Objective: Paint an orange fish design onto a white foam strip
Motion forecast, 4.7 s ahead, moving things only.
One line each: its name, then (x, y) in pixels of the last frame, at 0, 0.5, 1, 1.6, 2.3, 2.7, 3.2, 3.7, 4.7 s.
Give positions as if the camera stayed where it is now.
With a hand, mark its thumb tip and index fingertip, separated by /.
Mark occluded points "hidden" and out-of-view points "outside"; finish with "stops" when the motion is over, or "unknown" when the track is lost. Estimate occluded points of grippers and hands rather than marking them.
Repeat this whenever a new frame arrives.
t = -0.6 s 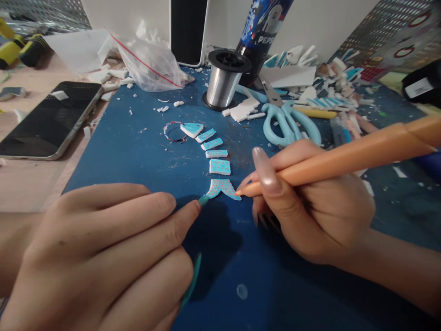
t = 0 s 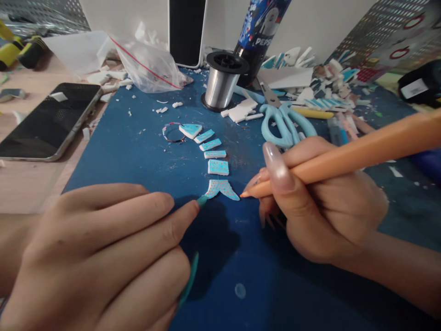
orange marker pen: (341, 160) (341, 160) (301, 162) (293, 165) (296, 164) (305, 163) (297, 162) (340, 160) (335, 168)
right hand: (263, 172)/(253, 184) (262, 169)/(254, 176) (228, 176)/(219, 190) (224, 180)/(217, 196) (224, 180)/(216, 190) (230, 180)/(221, 184) (228, 180)/(221, 190) (259, 172)/(250, 183) (256, 179)/(243, 186)

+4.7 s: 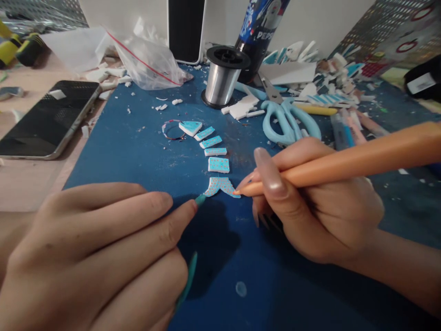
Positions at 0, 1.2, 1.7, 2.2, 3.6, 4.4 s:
orange marker pen: (341, 165) (346, 166) (348, 166) (349, 165) (303, 160) (309, 170)
left hand: (145, 262)/(165, 264) (138, 268)/(161, 269) (142, 263)/(164, 267) (146, 258)/(160, 266) (183, 257)/(169, 260) (187, 255)/(159, 259)
right hand: (258, 176)/(245, 184) (261, 178)/(254, 191) (256, 178)/(251, 191) (259, 175)/(253, 192) (225, 180)/(219, 188) (230, 185)/(218, 193)

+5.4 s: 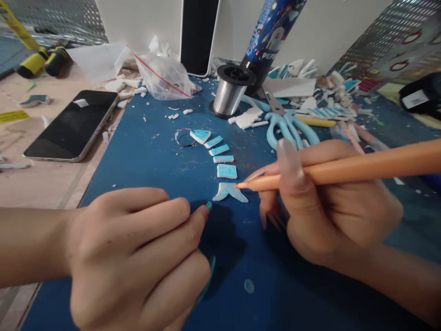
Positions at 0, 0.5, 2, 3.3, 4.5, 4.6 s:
orange marker pen: (341, 170) (351, 150) (284, 169) (280, 167) (278, 167) (285, 168)
right hand: (272, 171)/(267, 184) (299, 155)/(287, 169) (250, 180)/(241, 193) (245, 178)/(235, 189) (242, 179)/(236, 191) (246, 177)/(239, 191)

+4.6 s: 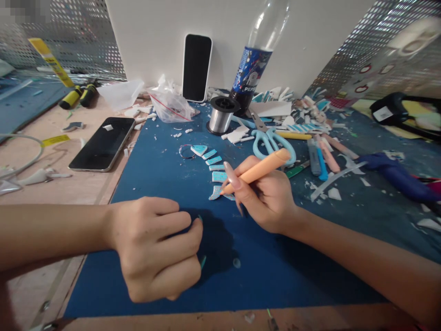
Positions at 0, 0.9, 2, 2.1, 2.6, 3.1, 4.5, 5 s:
orange marker pen: (256, 172) (254, 170) (276, 163) (279, 159) (263, 176) (256, 177) (254, 236) (250, 260)
left hand: (194, 283)/(172, 255) (195, 284)/(172, 255) (206, 178)/(201, 181) (202, 177)/(200, 182) (193, 177)/(194, 182) (193, 178)/(192, 183) (205, 247)/(202, 225) (223, 290)/(203, 261)
right hand: (230, 179)/(227, 191) (230, 177)/(226, 188) (286, 147)/(267, 158) (285, 148)/(269, 159) (250, 171)/(240, 188) (246, 172)/(239, 192) (252, 235)/(258, 233) (292, 264)/(283, 256)

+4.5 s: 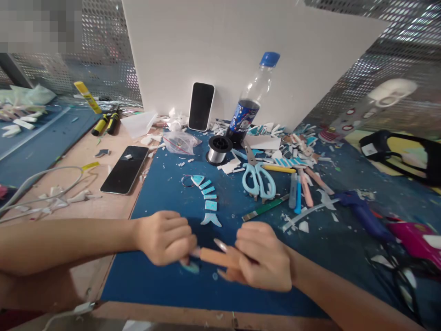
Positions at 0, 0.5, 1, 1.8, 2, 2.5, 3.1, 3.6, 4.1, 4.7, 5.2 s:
orange marker pen: (222, 259) (218, 275) (232, 191) (266, 177) (263, 176) (262, 176) (265, 180) (286, 185) (287, 184) (245, 179) (230, 182)
blue and white segmented foam fish: (210, 197) (210, 197) (210, 197) (210, 201) (193, 197) (210, 186) (194, 180) (192, 178) (193, 180) (192, 181) (186, 207)
left hand: (189, 264)/(191, 246) (197, 292)/(189, 272) (186, 198)/(188, 182) (187, 179)/(183, 177) (182, 158)/(188, 167) (188, 145)/(194, 148) (176, 146)/(179, 152) (172, 144)/(176, 152) (173, 146)/(178, 153) (173, 153)/(177, 158) (164, 197)/(167, 199)
right hand: (220, 259)/(225, 258) (237, 281)/(244, 274) (244, 209)/(241, 217) (269, 186)/(254, 191) (270, 185)/(254, 189) (270, 183)/(252, 189) (263, 192)/(250, 198) (259, 192)/(256, 193) (257, 186)/(256, 190) (240, 194)/(254, 165) (205, 213)/(213, 195)

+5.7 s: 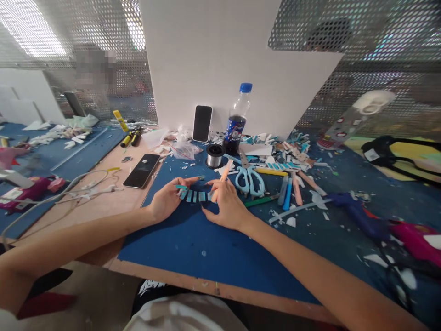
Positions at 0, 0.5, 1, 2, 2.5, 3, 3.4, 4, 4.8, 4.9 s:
orange marker pen: (222, 180) (221, 180) (227, 205) (243, 173) (221, 179) (219, 181) (219, 180) (215, 182) stops
left hand: (181, 187)/(182, 189) (181, 181)/(180, 185) (185, 212)/(185, 195) (187, 208)/(184, 198) (198, 207)/(195, 191) (197, 205)/(192, 191) (196, 204)/(191, 192) stops
right hand: (205, 207)/(211, 196) (209, 203)/(213, 195) (216, 215)/(226, 222) (229, 162)/(231, 167) (211, 179)/(212, 182) (209, 181)/(210, 183) (209, 181)/(209, 184) (205, 184)/(206, 187) stops

